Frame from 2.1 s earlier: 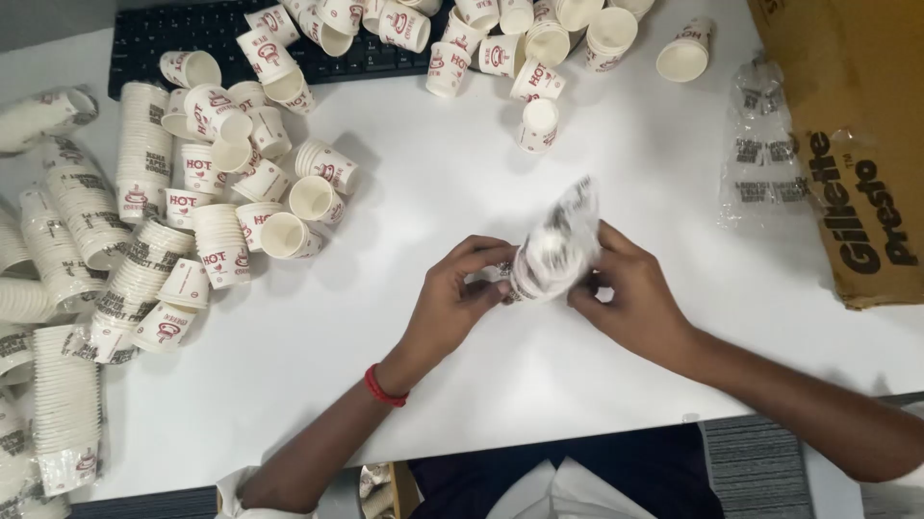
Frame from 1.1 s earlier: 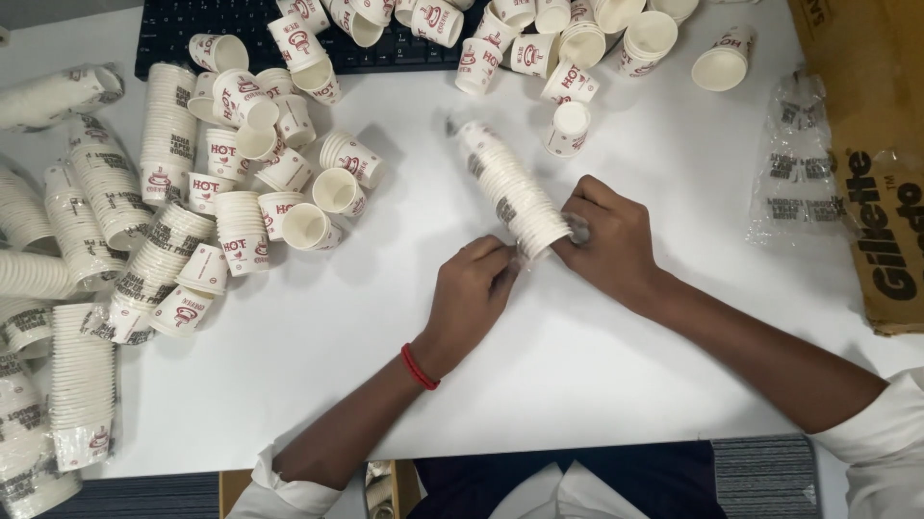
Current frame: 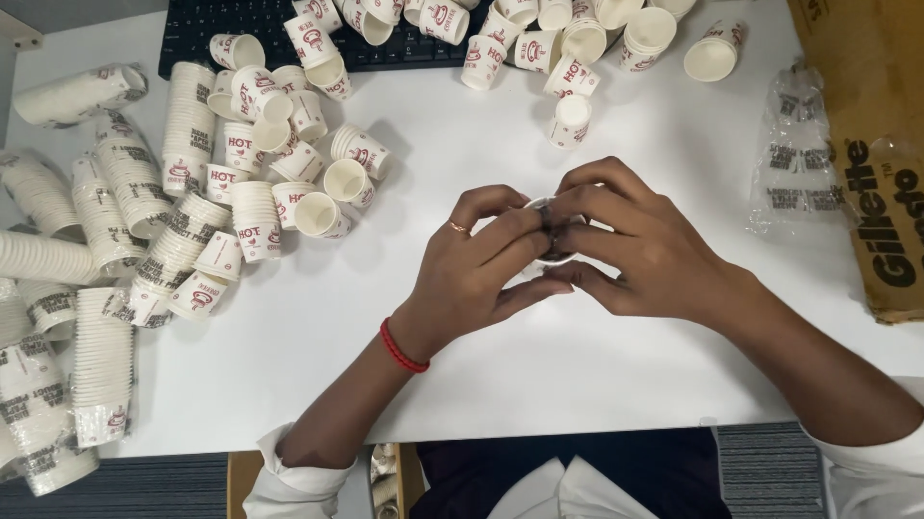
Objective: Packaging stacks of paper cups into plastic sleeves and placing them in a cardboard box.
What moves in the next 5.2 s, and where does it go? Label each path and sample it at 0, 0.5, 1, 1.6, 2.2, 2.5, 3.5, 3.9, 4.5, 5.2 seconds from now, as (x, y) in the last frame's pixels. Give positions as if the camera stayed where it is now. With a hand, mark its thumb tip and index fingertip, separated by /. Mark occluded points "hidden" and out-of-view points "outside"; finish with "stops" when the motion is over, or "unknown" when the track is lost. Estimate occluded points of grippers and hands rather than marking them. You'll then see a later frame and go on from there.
stack of paper cups in plastic sleeve: (549, 231) (529, 233) hidden hidden hidden hidden hidden hidden hidden hidden
white paper cup with red print: (570, 120) (570, 120) (570, 120) (571, 123) (558, 161) (566, 161) (557, 212) (538, 209) (538, 209) hidden
short stack of paper cups: (349, 183) (349, 183) (349, 183) (439, 190) (522, 197) (520, 205) (551, 220) (535, 217) (535, 217) (543, 195)
short stack of paper cups: (321, 216) (321, 216) (321, 216) (321, 216) (321, 216) (321, 216) (321, 216) (336, 262) (412, 216) (547, 185)
short stack of paper cups: (361, 150) (361, 150) (361, 150) (347, 148) (527, 96) (527, 96) (527, 96) (527, 96) (527, 80) (606, 108)
left hand: (572, 282)/(547, 244) (555, 256)/(575, 226) (347, 427)/(348, 375) (383, 213)/(371, 146) (544, 222)/(536, 176) (548, 221)/(509, 185) (547, 244)/(524, 178) (421, 280)/(389, 243) (438, 241)/(399, 203) (575, 214)/(552, 163)
right hand: (557, 271)/(557, 248) (569, 270)/(581, 231) (605, 200)/(617, 154) (570, 168)/(552, 127) (554, 193)/(557, 143) (554, 178)/(580, 138) (542, 238)/(560, 193) (555, 210)/(553, 180) (539, 139)/(521, 95) (619, 103)/(636, 64)

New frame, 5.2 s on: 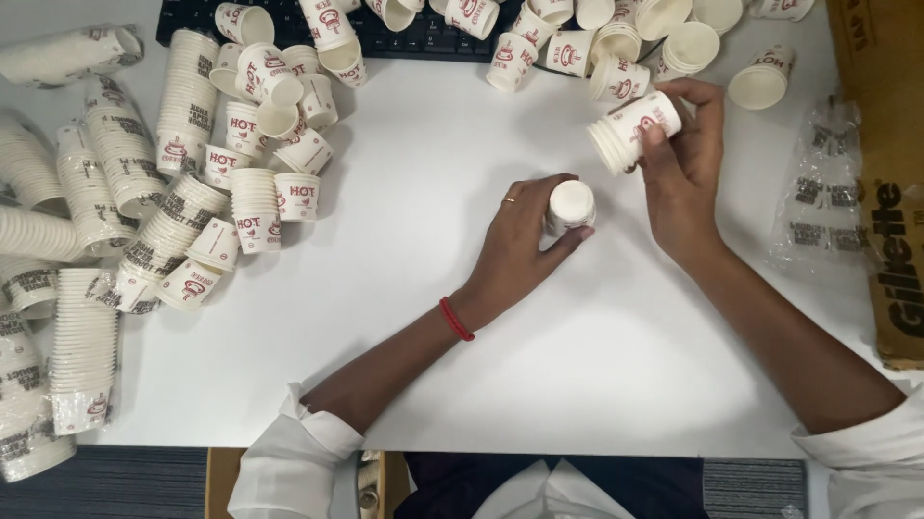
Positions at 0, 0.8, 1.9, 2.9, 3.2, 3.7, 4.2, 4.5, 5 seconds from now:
short stack of paper cups: (635, 131) (575, 205) hidden hidden hidden hidden hidden hidden hidden
medium stack of paper cups: (256, 211) (256, 211) (497, 213) (585, 270) (603, 208) (585, 203) hidden hidden hidden
white paper cup with red print: (296, 196) (296, 196) (404, 227) (447, 260) (452, 278) (460, 303) (459, 293) (483, 274) (537, 239)
white paper cup with red print: (303, 151) (303, 151) hidden (442, 207) (455, 219) (477, 248) (472, 229) (497, 208) (590, 199)
white paper cup with red print: hidden hidden (488, 159) (460, 161) (487, 175) (530, 225) (638, 256) (573, 202) hidden
left hand: (591, 234)/(572, 181) (433, 193)/(439, 126) (520, 220)/(498, 173) (415, 188)/(470, 189) (428, 199)/(479, 210) (447, 223)/(504, 252) (446, 235)/(493, 162) (486, 233)/(483, 156) (589, 236)/(567, 171)
right hand: (649, 127)/(668, 88) (608, 198)/(607, 148) (626, 175)/(630, 142) (551, 287)/(587, 266) (573, 232)/(623, 174) (553, 285)/(573, 296) (597, 288)/(652, 292) (562, 227)/(578, 196) (565, 242)/(627, 175)

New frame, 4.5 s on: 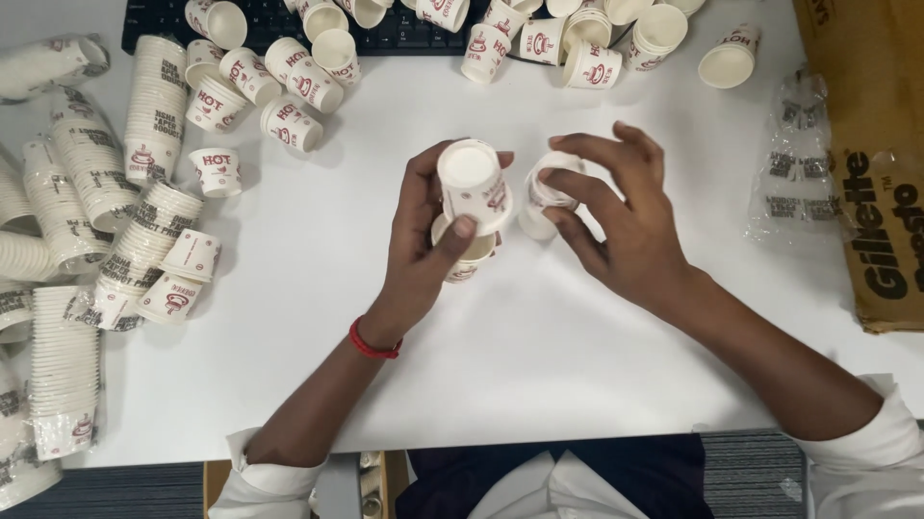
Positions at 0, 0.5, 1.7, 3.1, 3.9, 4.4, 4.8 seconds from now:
clear printed plastic sleeve: (793, 159) (793, 159) (793, 159) (793, 159) (486, 59) (463, 79) (513, 98)
short stack of paper cups: (549, 199) (564, 184) hidden (569, 218) (574, 210) stops
white paper cup with red print: (465, 254) (516, 218) (695, 196) hidden hidden hidden hidden
white paper cup with red print: (474, 185) (568, 173) hidden hidden hidden hidden hidden
left hand: (468, 216)/(462, 138) (574, 214)/(548, 150) (668, 248)/(698, 186) (573, 261)/(562, 189) (527, 167)/(485, 89) (501, 75)/(487, 51) (552, 130)/(550, 50)
right hand: (546, 207)/(560, 173) (551, 223)/(608, 149) (667, 237)/(746, 208) (616, 214)/(646, 157) (624, 173)/(627, 135) (595, 149)/(597, 129) (578, 91)/(583, 100)

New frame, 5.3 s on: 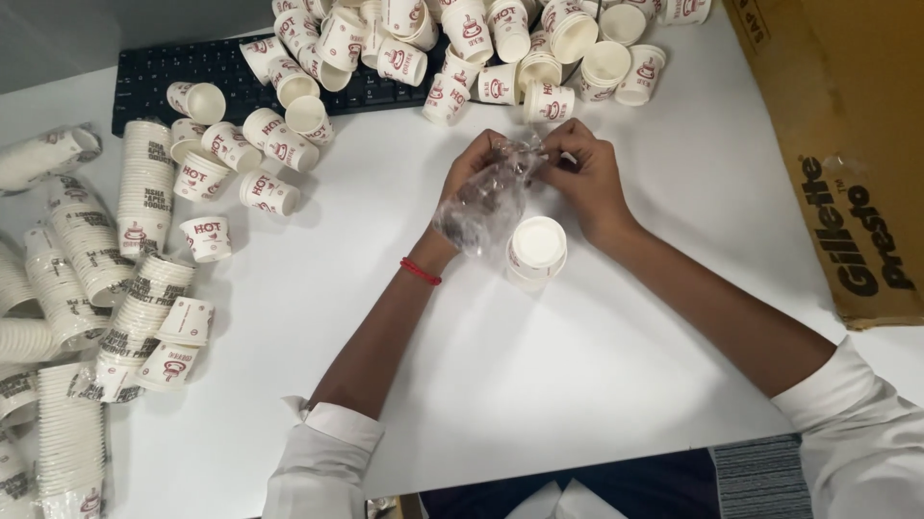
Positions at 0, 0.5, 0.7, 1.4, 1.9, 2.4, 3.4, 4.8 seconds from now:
clear printed plastic sleeve: (491, 195) (448, 161) (535, 302) (514, 264) (513, 219) (488, 227) (554, 327) hidden
short stack of paper cups: (536, 252) (536, 252) (533, 256) (527, 266) (519, 214) (490, 202) (552, 298) hidden
short stack of paper cups: (549, 102) (549, 102) (549, 102) (549, 102) (549, 102) (549, 102) (549, 102) (640, 178)
left hand: (514, 156)/(519, 149) (465, 140)/(455, 103) (491, 228)/(498, 199) (491, 291)/(498, 272) (514, 299)/(497, 267) (473, 265)/(458, 274) (556, 355)/(540, 313) (363, 384)/(374, 327)
right hand: (534, 171)/(533, 160) (590, 120)/(613, 116) (606, 178)/(584, 174) (557, 287)/(546, 271) (546, 300)/(552, 286) (465, 420)/(505, 414) (558, 314)/(557, 309) (615, 201)/(612, 166)

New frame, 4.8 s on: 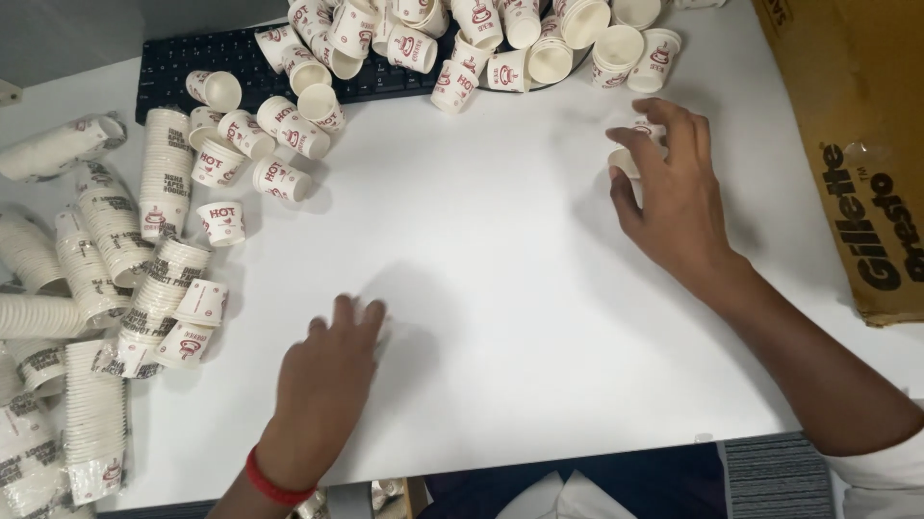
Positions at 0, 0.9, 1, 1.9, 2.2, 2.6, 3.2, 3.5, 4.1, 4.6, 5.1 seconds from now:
short stack of paper cups: (637, 147) (585, 174) (585, 172) (580, 176) (578, 172) (569, 177) (592, 190) (553, 241) (538, 244) (533, 236) (533, 236)
white paper cup with red print: (222, 223) (222, 223) (222, 223) (313, 215) (343, 213) (389, 209) (544, 253) hidden hidden hidden hidden
short stack of paper cups: (293, 127) (293, 127) (282, 112) (413, 135) (413, 135) (413, 135) (413, 135) (413, 135) (413, 135) (413, 135) (395, 119)
white paper cup with red print: (282, 179) (282, 179) (269, 172) (426, 221) (426, 221) (426, 221) (426, 221) (426, 221) (426, 221) (447, 165) (398, 149)
left hand: (365, 355)/(377, 300) (421, 161)/(383, 91) (382, 139)/(321, 73) (285, 122)/(253, 100) (381, 179)/(363, 139) (416, 218)/(381, 180) (555, 280)/(555, 226) (550, 268)/(536, 198) (508, 267)/(528, 210) (459, 194)/(445, 153) (405, 148)/(385, 120)
right hand: (615, 174)/(611, 138) (575, 196)/(566, 161) (575, 198)/(566, 162) (571, 202)/(562, 170) (568, 202)/(555, 167) (567, 200)/(561, 152) (583, 188)/(615, 171) (542, 270)/(580, 240) (532, 271)/(530, 232) (573, 156)/(555, 160) (461, 156)/(452, 95)

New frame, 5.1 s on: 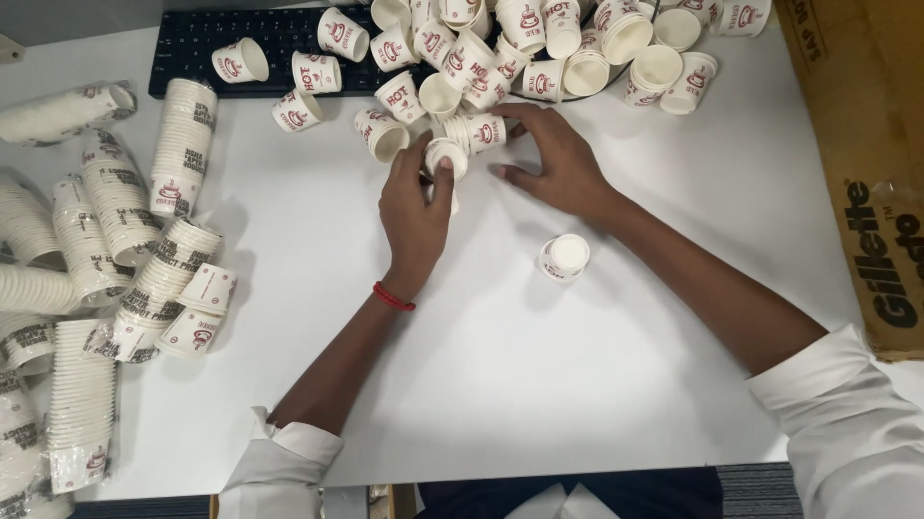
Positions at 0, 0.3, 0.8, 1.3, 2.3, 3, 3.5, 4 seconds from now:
short stack of paper cups: (563, 258) (563, 258) (563, 258) (563, 258) (563, 258) (563, 258) (566, 240) (564, 243)
short stack of paper cups: (476, 133) (497, 140) (574, 128) (613, 227) hidden hidden hidden hidden
white paper cup with red print: (446, 159) (481, 178) (486, 175) (498, 187) (582, 244) hidden hidden hidden
white paper cup with red print: (454, 203) (453, 206) (471, 216) (491, 222) hidden (655, 259) (606, 197) hidden
left hand: (444, 157)/(425, 126) (485, 182)/(476, 147) (477, 177)/(486, 155) (466, 177)/(494, 165) (555, 227)/(553, 221) (562, 219)/(542, 190) (570, 82)/outside (568, 102)/(563, 61)
right hand: (497, 170)/(497, 109) (517, 152)/(523, 126) (580, 131)/(584, 106) (593, 238)/(606, 201) (555, 274)/(547, 215) (595, 312)/(644, 294) (555, 268)/(574, 209) (559, 270)/(580, 192)

